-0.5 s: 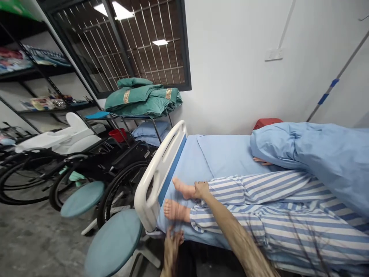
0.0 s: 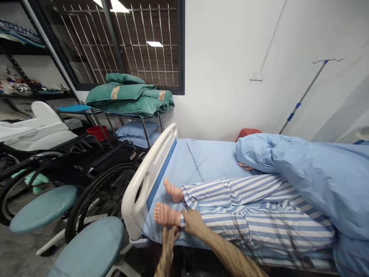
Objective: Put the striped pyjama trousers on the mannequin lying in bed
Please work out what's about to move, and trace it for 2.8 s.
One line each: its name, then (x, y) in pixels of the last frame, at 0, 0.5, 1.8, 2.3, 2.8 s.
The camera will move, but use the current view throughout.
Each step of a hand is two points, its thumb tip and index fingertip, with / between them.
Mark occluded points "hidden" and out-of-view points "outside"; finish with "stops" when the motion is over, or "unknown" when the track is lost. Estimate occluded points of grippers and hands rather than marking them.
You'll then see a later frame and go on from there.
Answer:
mannequin leg in striped pyjamas: (242, 226) (252, 202) (241, 226) (242, 220) (245, 169)
right hand: (186, 232)/(181, 217) (199, 184)/(198, 173) (190, 242)/(185, 228) (188, 225)/(184, 211) (250, 141)/(241, 133)

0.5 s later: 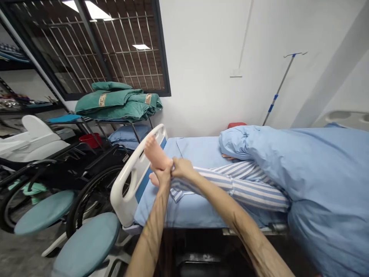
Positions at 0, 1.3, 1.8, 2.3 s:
mannequin leg in striped pyjamas: (229, 187) (224, 209) (224, 204) (220, 159)
right hand: (171, 172)/(172, 164) (170, 221)/(167, 212) (168, 208)/(166, 198) (200, 133)/(196, 128)

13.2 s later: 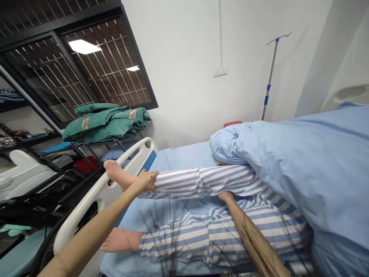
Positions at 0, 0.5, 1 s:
mannequin leg in striped pyjamas: (197, 182) (198, 178) (209, 155)
left hand: (154, 189)/(157, 180) (157, 190)/(159, 181) (189, 184)/(185, 176)

